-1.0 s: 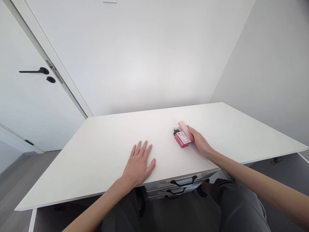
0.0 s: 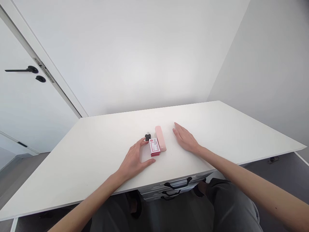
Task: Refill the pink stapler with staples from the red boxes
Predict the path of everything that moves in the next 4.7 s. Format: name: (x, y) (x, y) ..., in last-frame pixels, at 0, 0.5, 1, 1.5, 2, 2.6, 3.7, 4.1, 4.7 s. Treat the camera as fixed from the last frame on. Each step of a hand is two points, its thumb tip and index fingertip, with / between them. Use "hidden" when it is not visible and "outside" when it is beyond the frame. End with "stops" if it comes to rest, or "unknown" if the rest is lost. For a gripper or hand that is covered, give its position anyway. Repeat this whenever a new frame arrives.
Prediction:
red staple box: (154, 146) (149, 147) (101, 142) (88, 151) stops
black binder clips: (148, 137) (148, 137) (148, 137) (148, 137) (148, 137) (144, 134) (111, 135) (110, 135) (108, 135)
left hand: (154, 159)/(147, 139) (151, 155)/(142, 134) (105, 149)/(92, 135) (96, 152)/(81, 136) (112, 153)/(112, 140) (145, 140)/(147, 132) (115, 138)/(115, 132) (116, 137)/(116, 131) (146, 135)/(148, 132)
right hand: (174, 129)/(174, 123) (174, 130)/(174, 125) (174, 131)/(173, 126) (174, 132)/(173, 127) (174, 132)/(173, 128) (174, 131)/(173, 126) (174, 132)/(173, 127) (175, 133)/(173, 128) (160, 140)/(161, 133)

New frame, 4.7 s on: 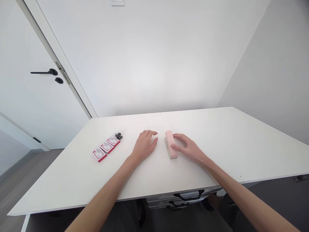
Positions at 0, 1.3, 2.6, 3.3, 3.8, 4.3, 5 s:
pink stapler: (171, 144) (156, 133) (159, 138) (159, 140) (159, 141) (159, 139) (159, 135)
left hand: (156, 139)/(158, 135) (155, 135)/(154, 137) (162, 142)/(159, 140) (158, 139)/(159, 140) (158, 138)/(158, 140) (150, 129)/(151, 132) (142, 126)/(145, 130)
right hand: (171, 144)/(172, 137) (157, 132)/(155, 130) (159, 127)/(156, 130) (159, 129)/(155, 131) (159, 130)/(156, 132) (158, 130)/(157, 130) (158, 131)/(160, 129)

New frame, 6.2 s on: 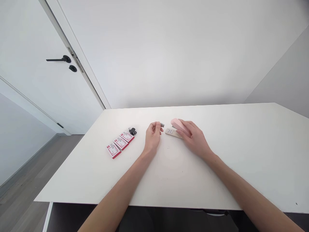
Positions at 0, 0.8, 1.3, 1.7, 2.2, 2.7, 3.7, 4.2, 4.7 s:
pink stapler: (179, 128) (177, 127) (172, 124) (164, 122) (149, 120) (142, 120) (145, 122) stops
red staple box: (127, 137) (127, 137) (127, 137) (127, 137) (127, 137) (127, 137) (150, 140) (176, 130) (176, 131)
strip of metal staples: (162, 125) (169, 152) (169, 152) (169, 152) (169, 152) (169, 152) (181, 141) (195, 134) (193, 130)
left hand: (160, 122)/(162, 126) (173, 127)/(173, 131) (177, 134)/(178, 132) (175, 137)/(175, 128) (161, 129)/(160, 123) (153, 129)/(150, 119) (153, 147)/(144, 132) (181, 138)/(169, 122) (173, 127)/(168, 124)
right hand: (179, 130)/(177, 121) (179, 129)/(178, 129) (177, 130)/(175, 129) (179, 129)/(175, 124) (178, 132)/(176, 129) (169, 152)/(166, 143) (175, 138)/(171, 139) (185, 130)/(176, 132) (187, 129)/(178, 133)

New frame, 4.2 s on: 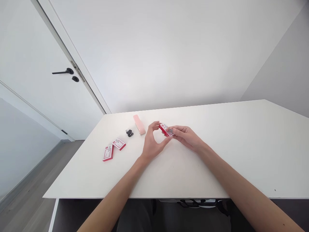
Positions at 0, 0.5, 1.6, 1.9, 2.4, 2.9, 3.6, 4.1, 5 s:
red staple box: (165, 130) (164, 131) (161, 133) (162, 133) (158, 131) (159, 131) (161, 131) (161, 131) (166, 131)
strip of metal staples: (170, 131) (168, 128) (163, 131) (162, 133) (160, 138) (160, 138) hidden hidden hidden
left hand: (170, 136)/(160, 123) (163, 127)/(160, 125) (158, 125)/(158, 126) (159, 125)/(158, 124) (156, 124)/(155, 123) (157, 125)/(156, 123) (155, 127)/(156, 125) (158, 128)/(158, 123) (163, 129)/(166, 125)
right hand: (172, 130)/(166, 131) (173, 128)/(167, 132) (169, 131)/(166, 134) (166, 134)/(165, 134) (166, 137)/(165, 141) (165, 137)/(165, 140) (169, 130)/(166, 132) (168, 131)/(170, 131) (170, 129)/(172, 129)

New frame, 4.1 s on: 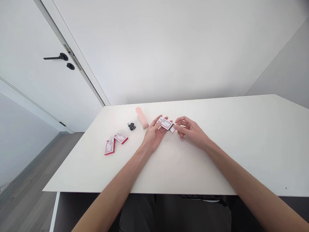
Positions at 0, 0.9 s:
left hand: (162, 121)/(162, 116) (168, 123)/(171, 118)

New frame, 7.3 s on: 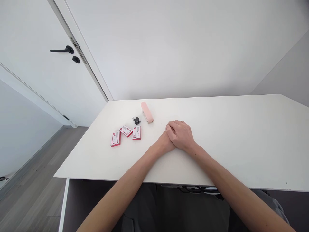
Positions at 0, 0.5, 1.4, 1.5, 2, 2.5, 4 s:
pink stapler: (147, 113) (147, 113) (148, 110) (152, 110) (176, 115) (174, 118) (177, 119)
left hand: (181, 136)/(184, 132) (180, 136)/(185, 133) (159, 124)/(158, 115) (162, 125)/(162, 114) (167, 124)/(167, 113) (171, 122)/(171, 119) (174, 126)/(173, 128)
right hand: (170, 127)/(169, 134) (170, 125)/(167, 129) (177, 115)/(173, 116) (176, 115)/(172, 115) (176, 121)/(176, 114) (175, 123)/(175, 115) (174, 117)/(175, 117)

